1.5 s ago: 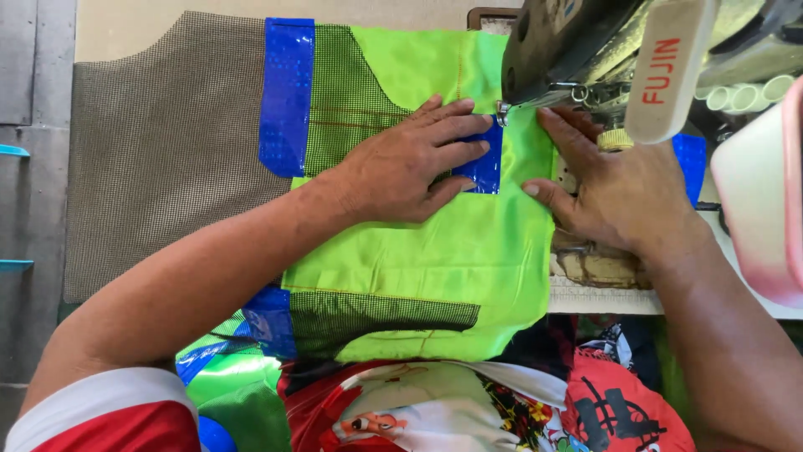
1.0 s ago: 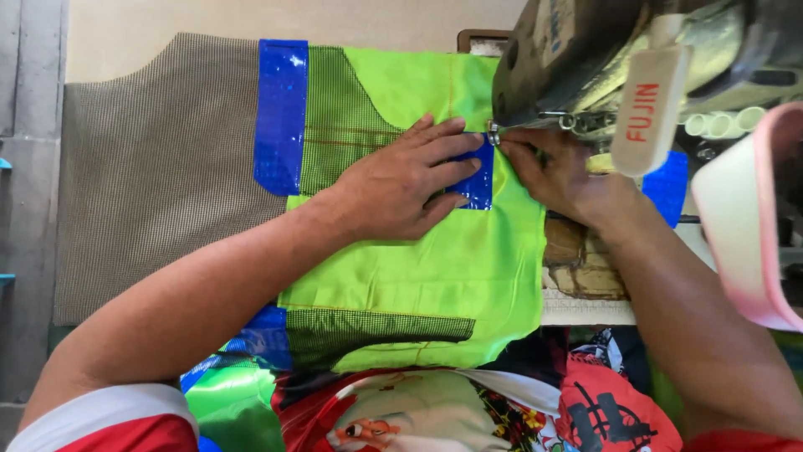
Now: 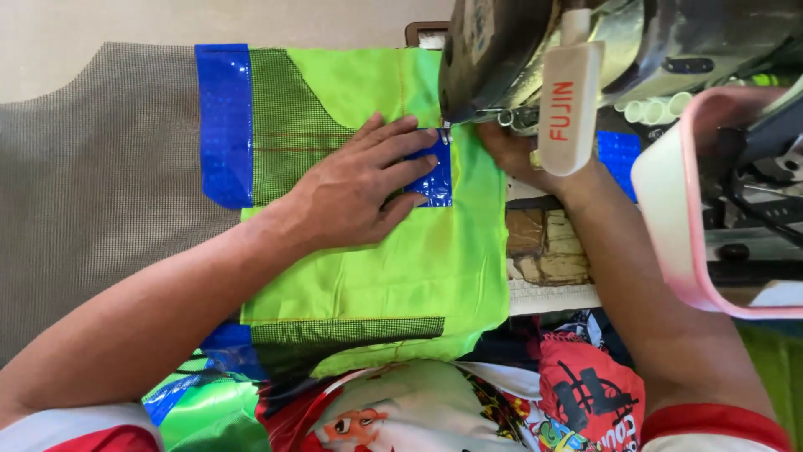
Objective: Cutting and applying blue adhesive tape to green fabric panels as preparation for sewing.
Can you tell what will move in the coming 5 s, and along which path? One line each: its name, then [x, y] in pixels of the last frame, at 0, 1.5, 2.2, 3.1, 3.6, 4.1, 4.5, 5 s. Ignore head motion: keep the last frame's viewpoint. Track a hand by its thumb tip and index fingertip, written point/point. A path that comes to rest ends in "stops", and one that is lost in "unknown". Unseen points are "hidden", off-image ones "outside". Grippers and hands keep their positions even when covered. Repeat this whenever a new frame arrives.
green fabric and black mesh vest panel with blue tape: [274, 211] [286, 217] [278, 223] [276, 236] [283, 209] [283, 210] [287, 211] [276, 224]
left hand: [422, 197]/[440, 161] [78, 190]/[13, 138] [82, 189]/[17, 135] [85, 190]/[17, 136] [80, 182]/[13, 129] [71, 183]/[6, 134] [82, 186]/[19, 133] [207, 171]/[225, 153]
right hand: [513, 98]/[493, 89] [506, 363]/[504, 329] [484, 361]/[483, 357] [447, 266]/[439, 233] unknown

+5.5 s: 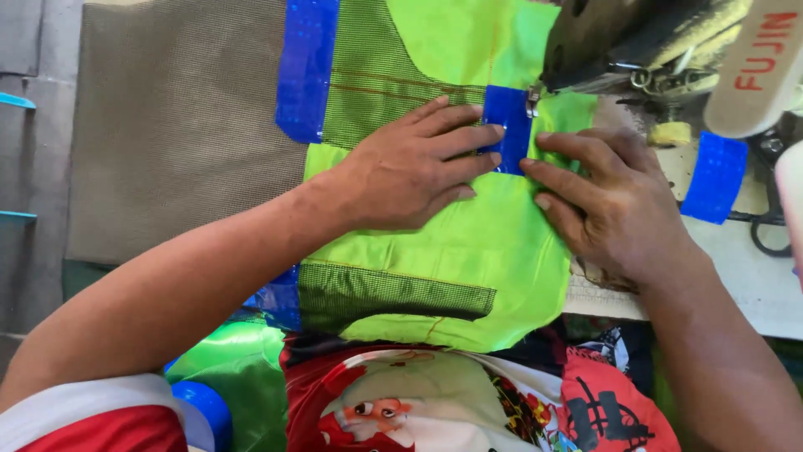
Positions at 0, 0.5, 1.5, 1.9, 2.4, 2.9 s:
green fabric and black mesh vest panel with blue tape: [339, 159] [338, 156] [338, 154] [340, 152] [341, 143] [343, 133]
left hand: [475, 196]/[503, 158] [470, 200]/[501, 156] [470, 192]/[494, 159] [471, 189]/[494, 157] [476, 175]/[502, 142] [479, 158]/[506, 127]
right hand: [538, 192]/[526, 163] [538, 192]/[520, 161] [537, 187]/[519, 156] [541, 186]/[522, 156] [553, 174]/[528, 141] [561, 157]/[533, 135]

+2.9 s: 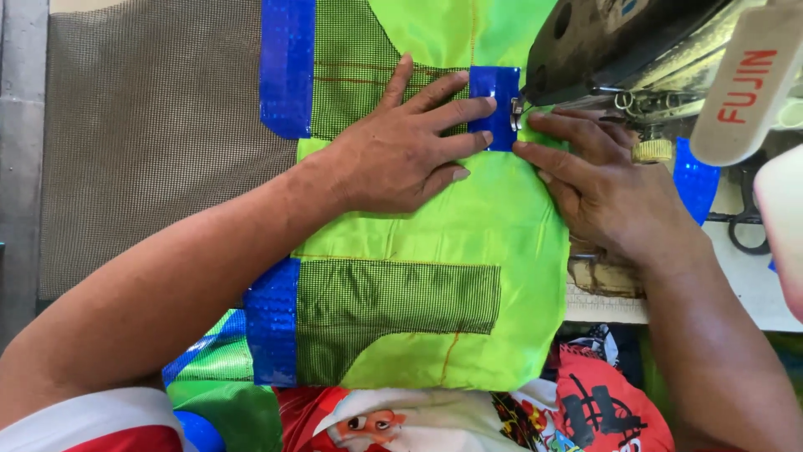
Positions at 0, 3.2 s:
green fabric and black mesh vest panel with blue tape: [329, 154] [435, 151]
left hand: [467, 173]/[491, 141] [231, 154]/[241, 119]

